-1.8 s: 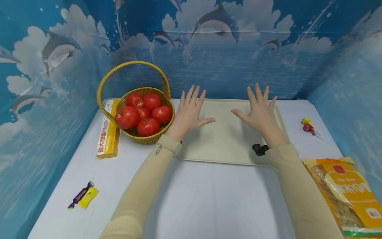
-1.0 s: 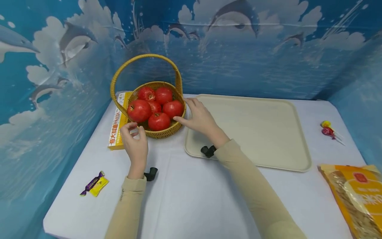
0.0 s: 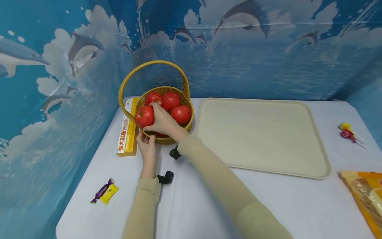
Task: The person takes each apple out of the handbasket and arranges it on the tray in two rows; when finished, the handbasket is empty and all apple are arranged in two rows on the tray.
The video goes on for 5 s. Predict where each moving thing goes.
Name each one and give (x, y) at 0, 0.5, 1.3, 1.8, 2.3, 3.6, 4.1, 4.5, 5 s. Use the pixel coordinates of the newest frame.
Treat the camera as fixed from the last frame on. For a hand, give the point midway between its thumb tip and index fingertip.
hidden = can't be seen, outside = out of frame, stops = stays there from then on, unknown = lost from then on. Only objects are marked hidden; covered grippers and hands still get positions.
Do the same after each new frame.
red apple: (145, 117) (170, 103) (228, 108) stops
red apple: (166, 128) (166, 128) (166, 128) (166, 128) (166, 128) (196, 106) (259, 102) (262, 109) (262, 109)
right hand: (152, 116) (176, 102) (234, 107) (222, 97) (173, 118) (202, 105) (267, 100) (271, 107) (271, 104)

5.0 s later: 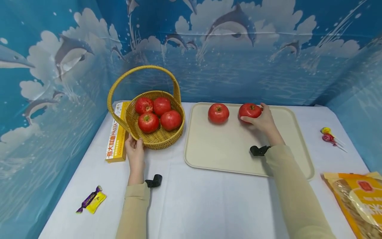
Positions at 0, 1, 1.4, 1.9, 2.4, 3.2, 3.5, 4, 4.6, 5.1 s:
red apple: (171, 120) (169, 120) (166, 121) (162, 123) (204, 107) (282, 114) stops
right hand: (258, 108) (172, 110) (169, 117) (166, 121) (208, 105) (288, 110) (287, 113) (266, 100) (171, 115) (152, 121)

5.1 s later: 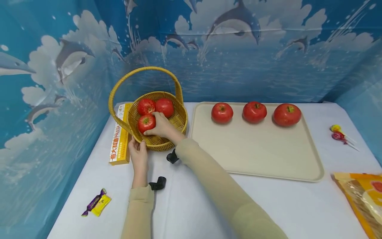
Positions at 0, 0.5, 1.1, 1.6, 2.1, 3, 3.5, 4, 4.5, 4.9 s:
red apple: (147, 123) (145, 128) (155, 116) (203, 123) (219, 135) stops
red apple: (164, 108) (164, 108) (164, 108) (164, 108) (164, 108) (164, 108) (163, 112) (164, 114) (167, 121) (165, 113)
right hand: (154, 123) (152, 128) (162, 116) (208, 121) (225, 134) (176, 113) (165, 110) (162, 105) (167, 118) (165, 109)

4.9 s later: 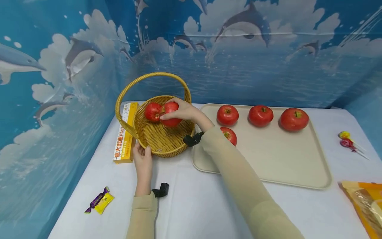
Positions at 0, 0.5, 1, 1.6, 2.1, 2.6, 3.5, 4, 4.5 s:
red apple: (171, 114) (227, 120) (260, 137) (263, 142) (266, 141) stops
red apple: (153, 112) (153, 112) (153, 112) (153, 112) (153, 112) (153, 112) (159, 120) (156, 114) (231, 114)
right hand: (171, 110) (230, 112) (266, 129) (269, 135) (236, 114) (165, 103) (163, 112) (158, 111) (227, 111)

